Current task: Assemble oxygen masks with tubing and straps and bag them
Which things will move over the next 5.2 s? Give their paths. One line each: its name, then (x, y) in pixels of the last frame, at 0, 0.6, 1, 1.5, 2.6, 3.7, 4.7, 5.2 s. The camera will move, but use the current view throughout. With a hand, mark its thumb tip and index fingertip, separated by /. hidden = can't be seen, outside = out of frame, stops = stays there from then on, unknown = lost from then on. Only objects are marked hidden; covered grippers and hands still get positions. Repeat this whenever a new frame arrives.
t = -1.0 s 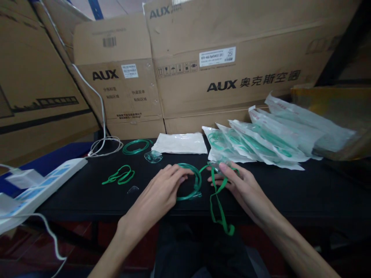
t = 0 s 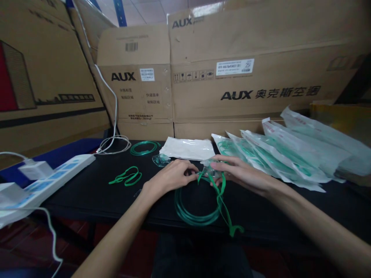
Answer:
coiled green oxygen tubing: (198, 200) (198, 199) (198, 199) (197, 199) (197, 200) (196, 200) (197, 201) (203, 194)
clear oxygen mask with green strap: (211, 171) (215, 170) (215, 173) (215, 173) (213, 175) (215, 173) (217, 173) (224, 163)
left hand: (199, 177)/(199, 173) (201, 170)/(203, 166) (201, 171)/(204, 167) (202, 171)/(205, 167) (202, 172)/(203, 172) (202, 172)/(202, 175) (203, 183)/(204, 177) (195, 172)/(197, 168)
right hand: (210, 164)/(209, 171) (210, 165)/(209, 169) (210, 167)/(209, 174) (209, 169)/(209, 175) (206, 171)/(208, 177) (205, 173)/(204, 175) (205, 177)/(206, 174) (209, 162)/(214, 158)

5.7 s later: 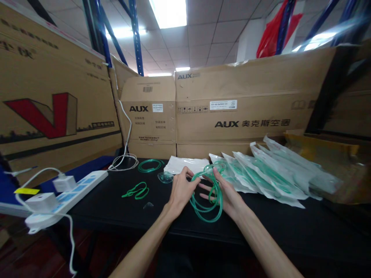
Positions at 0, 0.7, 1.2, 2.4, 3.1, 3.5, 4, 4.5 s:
coiled green oxygen tubing: (206, 198) (212, 201) (216, 198) (259, 238) (255, 256) (251, 272) outside (225, 276)
clear oxygen mask with green strap: (217, 171) (216, 174) (218, 172) (257, 196) (253, 212) (251, 224) (246, 244) (220, 218)
white and clear packaging bag: (187, 165) (187, 165) (187, 165) (189, 160) (203, 199) (199, 196) (198, 195) (199, 189)
left hand: (197, 178)/(194, 177) (200, 175)/(204, 185) (205, 181)/(206, 178) (196, 159)/(200, 156) (178, 212)/(193, 220) (210, 228)/(212, 219) (199, 215)/(203, 215) (202, 199)/(207, 190)
right hand: (211, 169)/(206, 172) (214, 172)/(209, 176) (214, 172)/(211, 174) (259, 196)/(243, 188) unknown

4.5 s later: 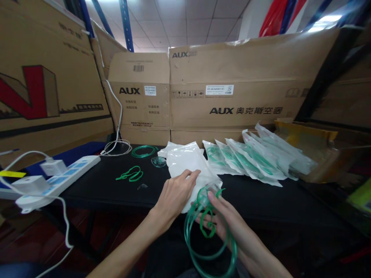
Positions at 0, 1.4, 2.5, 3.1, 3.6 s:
coiled green oxygen tubing: (210, 239) (196, 212) (205, 201) (206, 183) (205, 181)
clear oxygen mask with green strap: (209, 195) (201, 179) (196, 175) (196, 172) (197, 171)
white and clear packaging bag: (191, 171) (194, 163) (192, 170) (200, 176) (200, 175)
left hand: (194, 180)/(199, 172) (197, 187)/(203, 180) (203, 189)/(208, 185) (207, 190)/(212, 187) (208, 193)/(213, 189)
right hand: (205, 192)/(201, 187) (206, 185)/(197, 182) (211, 184)/(204, 182) (207, 184)/(206, 181) (203, 193)/(200, 189)

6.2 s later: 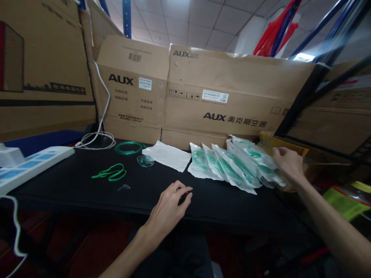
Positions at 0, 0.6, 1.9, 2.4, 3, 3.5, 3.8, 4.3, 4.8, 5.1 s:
clear strapless oxygen mask: (146, 161) (146, 161) (146, 161) (146, 161) (145, 161) (185, 187) (187, 189) stops
small metal nose clip: (124, 187) (124, 187) (124, 187) (124, 187) (152, 178) (174, 170) (180, 179) (180, 181) stops
left hand: (190, 193)/(195, 190) (189, 175)/(189, 165) (201, 162)/(199, 157) (196, 159)/(195, 155) (124, 187)/(128, 186) (176, 168)/(176, 171) (182, 176)/(181, 179) (181, 180)/(184, 179) (181, 183)/(183, 178) (181, 184)/(183, 179)
right hand: (270, 144)/(269, 145) (270, 166)/(264, 161) (188, 163)/(181, 158) (163, 157)/(160, 160) (142, 164)/(142, 157) (180, 190)/(180, 181) (179, 188)/(179, 183) (183, 184)/(185, 179) stops

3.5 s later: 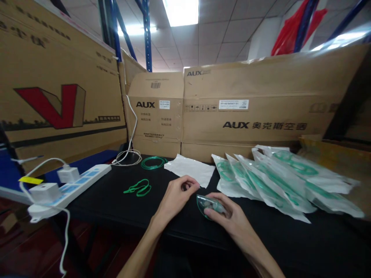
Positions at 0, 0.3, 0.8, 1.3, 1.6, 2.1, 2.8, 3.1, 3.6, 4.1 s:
small metal nose clip: (197, 186) (204, 197) (205, 198) (206, 200) (206, 200) (205, 201) (204, 202) (207, 197) (209, 197) (211, 200)
left hand: (198, 184)/(199, 187) (206, 193)/(205, 196) (205, 198)/(208, 197) (206, 201)/(207, 195) (206, 203)/(208, 197) (206, 203)/(207, 199) (205, 202)/(207, 197) (206, 198)/(201, 198) (209, 198)/(209, 202) (212, 202)/(211, 207)
right hand: (205, 210)/(205, 199) (204, 207)/(204, 201) (208, 202)/(210, 197) (208, 203)/(209, 199) (208, 204)/(209, 200) (208, 205)/(209, 200) (208, 209)/(209, 199) (209, 209)/(213, 197) (211, 209)/(216, 197) (211, 204)/(210, 197)

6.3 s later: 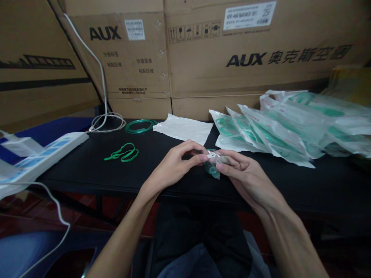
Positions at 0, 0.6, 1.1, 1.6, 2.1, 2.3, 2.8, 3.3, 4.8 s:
clear strapless oxygen mask: (213, 164) (220, 168) (219, 169) (217, 171) (215, 160) (213, 158) (219, 153) (218, 149) (217, 152)
small metal nose clip: (211, 155) (216, 160) (215, 161) (213, 163) (216, 151) stops
left hand: (209, 157)/(208, 158) (213, 162)/(215, 162) (209, 163)/(215, 163) (208, 164)/(212, 166) (215, 151)/(216, 146) (214, 150)/(214, 143) stops
right hand: (214, 166)/(214, 153) (220, 158)/(215, 158) (216, 161)/(214, 163) (214, 162)/(212, 166) (221, 157)/(217, 149) (219, 157)/(214, 152) (223, 151)/(219, 148) (221, 153)/(218, 147) (220, 155)/(216, 148)

